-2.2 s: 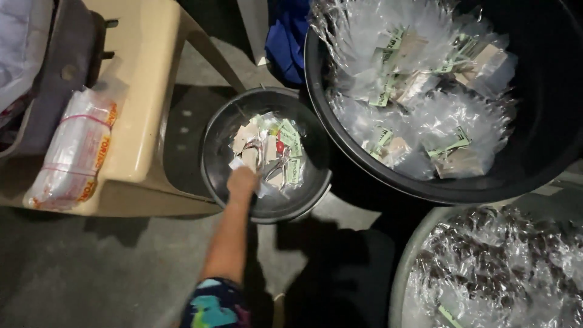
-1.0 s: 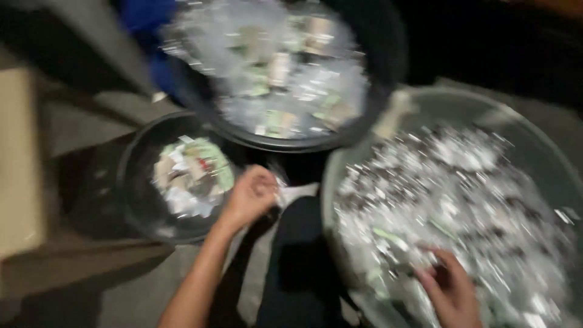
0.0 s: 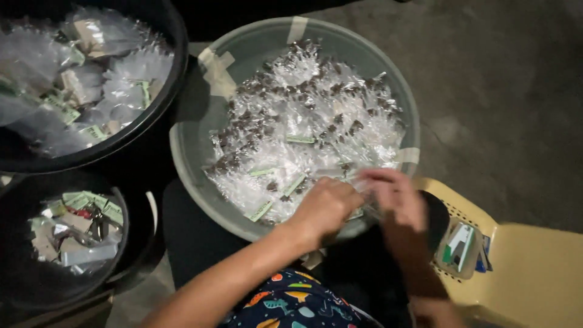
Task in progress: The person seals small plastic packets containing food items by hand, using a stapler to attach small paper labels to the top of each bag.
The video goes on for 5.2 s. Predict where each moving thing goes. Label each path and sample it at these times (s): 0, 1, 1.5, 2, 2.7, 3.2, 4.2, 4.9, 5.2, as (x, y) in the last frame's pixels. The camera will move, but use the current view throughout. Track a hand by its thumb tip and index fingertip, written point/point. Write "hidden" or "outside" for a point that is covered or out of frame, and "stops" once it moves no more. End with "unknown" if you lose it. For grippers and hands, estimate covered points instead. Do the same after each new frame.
thin clear plastic tie: (362, 185) (385, 221) (352, 185) (353, 189) (352, 189) (351, 192) (349, 179) (408, 213) (389, 209)
bunch of labeled clear packets: (332, 169) (334, 181) (335, 192) (341, 202) (347, 206) (343, 202) (345, 200) (369, 215) (359, 219)
left hand: (358, 201)/(359, 207) (322, 179)/(330, 176) (339, 186)/(341, 177) (340, 188)/(351, 178) (348, 189)/(346, 188) (349, 193)/(353, 186) (340, 184)/(338, 179) (368, 201)/(374, 196) (369, 199)/(379, 193)
right hand: (377, 181)/(368, 169) (399, 215)/(403, 208) (350, 185)/(349, 185) (352, 189)/(353, 187) (357, 188)/(353, 187) (351, 189)/(353, 190) (357, 180)/(353, 186) (430, 197)/(433, 210) (381, 187)/(365, 181)

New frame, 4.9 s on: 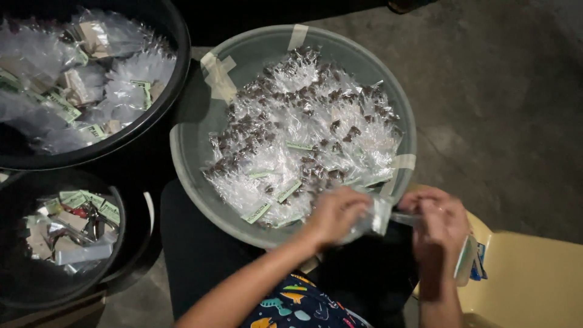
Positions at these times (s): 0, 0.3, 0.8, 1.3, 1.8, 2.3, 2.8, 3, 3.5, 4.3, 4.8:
thin clear plastic tie: (404, 218) (384, 214) (357, 208) (382, 211) (375, 205) hidden hidden hidden hidden hidden hidden
bunch of labeled clear packets: (364, 219) (355, 223) (342, 222) (342, 204) (337, 200) (334, 213) (331, 218) (336, 214) (349, 209) (330, 207) (328, 212)
labeled clear packets: hidden hidden (311, 176) (309, 176) (297, 190) (311, 198) (319, 204) (325, 201) hidden hidden hidden
labeled clear packets: (299, 138) (299, 138) (299, 138) (299, 138) (299, 138) (299, 138) (299, 138) (299, 138) (299, 138) (318, 180) (323, 186)
left hand: (364, 205)/(370, 200) (365, 203)/(375, 197) (344, 207)/(342, 208) (305, 191)/(311, 192) (310, 188)/(307, 181) (317, 197)/(320, 185) (325, 195)/(330, 189) (325, 199)/(325, 206) (362, 185)/(362, 183) (319, 173)/(329, 166) (329, 174)/(333, 171)
right hand: (424, 203)/(428, 215) (377, 192)/(361, 186) (352, 207)/(350, 204) (374, 204)/(372, 203) (360, 194)/(358, 191) (330, 191)/(331, 189) (330, 195)/(330, 196) (333, 206)/(331, 200) (367, 194)/(365, 192) (329, 172)/(328, 171) (332, 174)/(333, 171)

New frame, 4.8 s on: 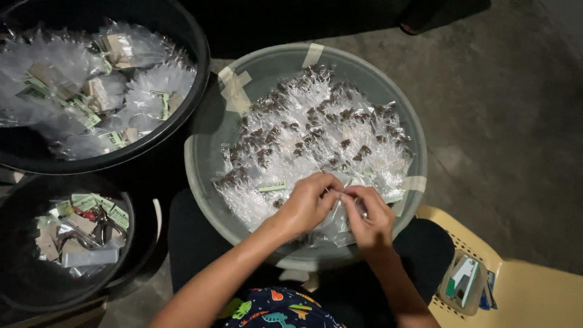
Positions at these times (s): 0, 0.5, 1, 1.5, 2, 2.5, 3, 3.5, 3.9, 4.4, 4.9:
thin clear plastic tie: hidden hidden (390, 207) hidden hidden hidden (385, 209) hidden hidden hidden (451, 264)
bunch of labeled clear packets: (337, 232) (346, 229) (344, 213) (322, 225) (321, 233) (334, 232) (341, 218) (320, 230) (318, 235) (339, 237) (397, 249)
labeled clear packets: (272, 179) (272, 179) (271, 181) (306, 197) (314, 209) hidden hidden hidden hidden hidden hidden
labeled clear packets: (253, 215) (253, 215) (253, 215) (253, 215) (253, 215) (253, 215) (253, 215) (297, 210) (308, 220) hidden hidden
left hand: (338, 194)/(343, 190) (365, 201)/(364, 202) (266, 196)/(271, 196) (305, 194)/(313, 185) (319, 194)/(322, 190) (345, 201)/(344, 196) (260, 222)/(264, 222) (299, 206)/(306, 195) (311, 204)/(316, 200) (349, 214)/(353, 203) (370, 207)/(370, 214)
right hand: (342, 194)/(343, 191) (369, 203)/(370, 197) (394, 205)/(393, 205) (317, 196)/(318, 194) (319, 197)/(319, 195) (349, 201)/(349, 195) (390, 208)/(389, 208) (312, 205)/(311, 204) (313, 207)/(311, 198) (355, 214)/(354, 211) (491, 266)/(481, 269)

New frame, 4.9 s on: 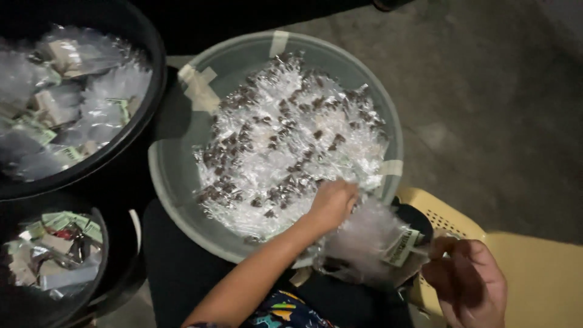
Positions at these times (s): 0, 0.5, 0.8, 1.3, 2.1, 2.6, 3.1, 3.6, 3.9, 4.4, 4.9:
bunch of labeled clear packets: (369, 241) (379, 246) (358, 230) (295, 219) (312, 235) (311, 233) (308, 236) (307, 236) (303, 232) (315, 244) (344, 223)
labeled clear packets: (342, 173) (343, 162) (306, 150) (277, 180) (307, 207) (310, 206) (308, 205) (307, 209) (304, 208) hidden hidden
left hand: (346, 197)/(348, 205) (349, 183)/(356, 182) (301, 138)/(296, 125) (269, 165)/(277, 158) (314, 195)/(319, 192) (315, 197)/(317, 194) (311, 198)/(309, 195) (311, 200)/(309, 195) (298, 192)/(296, 191) (340, 219)/(336, 211) (353, 152)/(356, 153)
right hand: (459, 252)/(452, 255) (446, 264)/(448, 270) (390, 212)/(388, 207) (292, 176)/(293, 171) (319, 197)/(316, 188) (319, 193)/(322, 184) (311, 197)/(317, 182) (310, 196)/(314, 186) (315, 210)/(316, 202) (354, 219)/(350, 218) (380, 210)/(377, 211)

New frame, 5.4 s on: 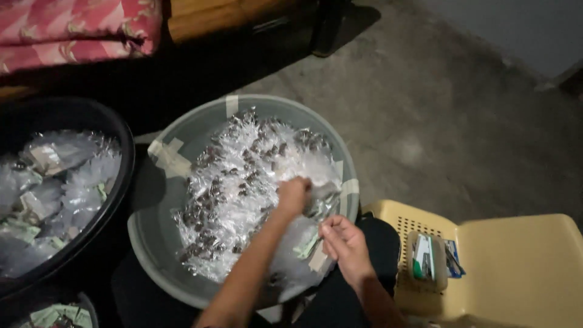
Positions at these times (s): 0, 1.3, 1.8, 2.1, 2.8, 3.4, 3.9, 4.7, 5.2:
bunch of labeled clear packets: (296, 251) (279, 266) (289, 254) (280, 235) (268, 241) (248, 264) (255, 272) (271, 272) (264, 253)
labeled clear packets: (310, 182) (282, 241) hidden hidden hidden hidden hidden hidden hidden
labeled clear packets: hidden hidden hidden (276, 182) (231, 194) (231, 240) (246, 235) (260, 239) hidden
left hand: (307, 192)/(310, 193) (278, 230)/(277, 230) (308, 220)/(306, 217) (272, 181)/(279, 181) (208, 186)/(218, 177) (227, 236)/(233, 226) (251, 249)/(255, 246) (261, 250)/(270, 238) (266, 277)/(266, 276)
right hand: (324, 228)/(323, 231) (286, 239)/(281, 230) (312, 224)/(310, 225) (315, 243)/(313, 252) (289, 233)/(287, 234) (238, 236)/(238, 236) (247, 249)/(244, 249) (276, 245)/(273, 242) (292, 273)/(286, 265)

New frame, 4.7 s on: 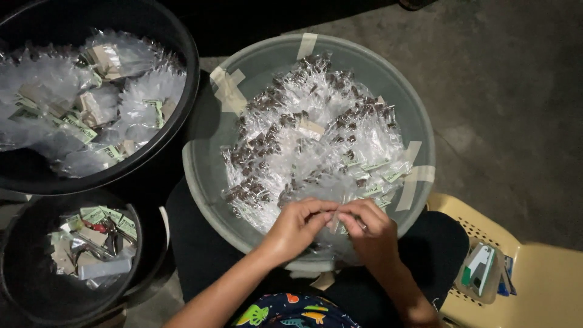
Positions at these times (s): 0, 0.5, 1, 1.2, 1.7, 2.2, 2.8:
thin clear plastic tie: hidden hidden hidden hidden (367, 205) (366, 177) (349, 183)
bunch of labeled clear packets: (332, 241) (331, 221) (325, 217) (325, 214) (328, 216) (322, 200) (313, 199)
labeled clear packets: hidden hidden hidden (297, 161) (298, 157) (274, 121) (246, 132)
left hand: (330, 217)/(341, 208) (332, 247)/(335, 248) (371, 236)/(361, 231) (369, 219)/(366, 219) (293, 169)/(296, 167) (260, 121)/(244, 105) (234, 139)/(231, 130)
right hand: (344, 216)/(341, 212) (355, 249)/(350, 240) (369, 230)/(372, 226) (368, 221)/(367, 224) (372, 204)/(366, 200) (358, 173)/(354, 172) (334, 184)/(331, 181)

